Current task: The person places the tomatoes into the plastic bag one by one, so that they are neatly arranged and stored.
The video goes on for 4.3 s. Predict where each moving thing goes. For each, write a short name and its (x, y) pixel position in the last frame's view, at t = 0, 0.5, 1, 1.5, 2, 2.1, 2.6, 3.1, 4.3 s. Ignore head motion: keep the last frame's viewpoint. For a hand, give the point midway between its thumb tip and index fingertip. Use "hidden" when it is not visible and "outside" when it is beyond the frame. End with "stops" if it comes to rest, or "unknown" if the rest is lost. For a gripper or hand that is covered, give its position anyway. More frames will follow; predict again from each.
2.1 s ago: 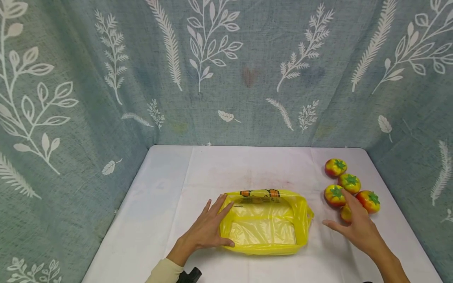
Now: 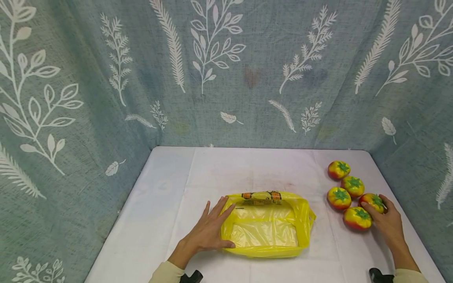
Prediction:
red and yellow tomato: (372, 205) (374, 199) (363, 191) (340, 187) (311, 183) (306, 183) (281, 187) (260, 193) (241, 208)
right hand: (366, 198) (368, 192) (355, 186) (330, 182) (300, 180) (295, 180) (268, 184) (247, 192) (227, 208)

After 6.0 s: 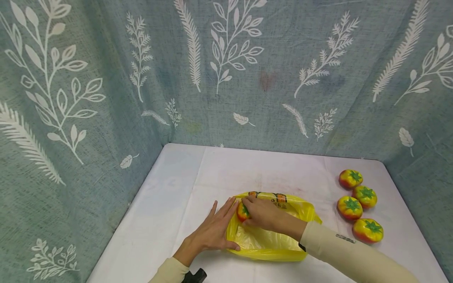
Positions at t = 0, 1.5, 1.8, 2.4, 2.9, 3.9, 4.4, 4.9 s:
right hand: (234, 211) (240, 212) (245, 210) (268, 204) (296, 199) (335, 201) (348, 205) (354, 210)

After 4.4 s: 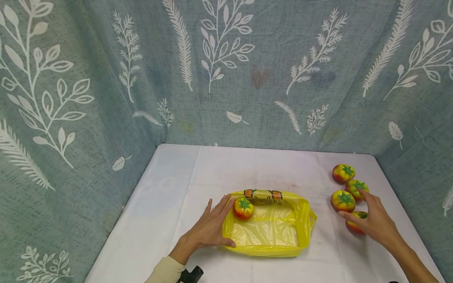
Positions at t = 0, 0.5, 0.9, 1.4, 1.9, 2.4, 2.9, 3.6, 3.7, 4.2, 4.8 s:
red and yellow tomato: (359, 222) (359, 222) (359, 223) (360, 224) (360, 224) (361, 224) (361, 224) (364, 215) (364, 214) (364, 205) (359, 198)
right hand: (341, 200) (347, 204) (348, 208) (350, 213) (349, 218) (349, 217) (349, 218) (353, 210) (352, 208) (353, 201) (348, 195)

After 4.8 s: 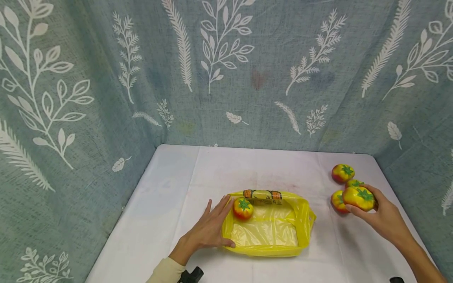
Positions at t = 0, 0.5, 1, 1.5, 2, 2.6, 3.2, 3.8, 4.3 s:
red and yellow tomato: (359, 198) (347, 192) (331, 188) (316, 186) (305, 184) (292, 185) (279, 190) (267, 198) (264, 201)
right hand: (347, 195) (335, 188) (317, 185) (303, 184) (291, 183) (279, 184) (266, 189) (255, 198) (252, 201)

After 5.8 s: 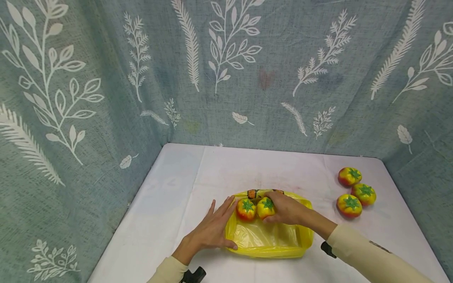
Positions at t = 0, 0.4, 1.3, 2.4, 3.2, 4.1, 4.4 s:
right hand: (255, 207) (254, 207) (254, 207) (258, 205) (274, 199) (305, 189) (315, 187)

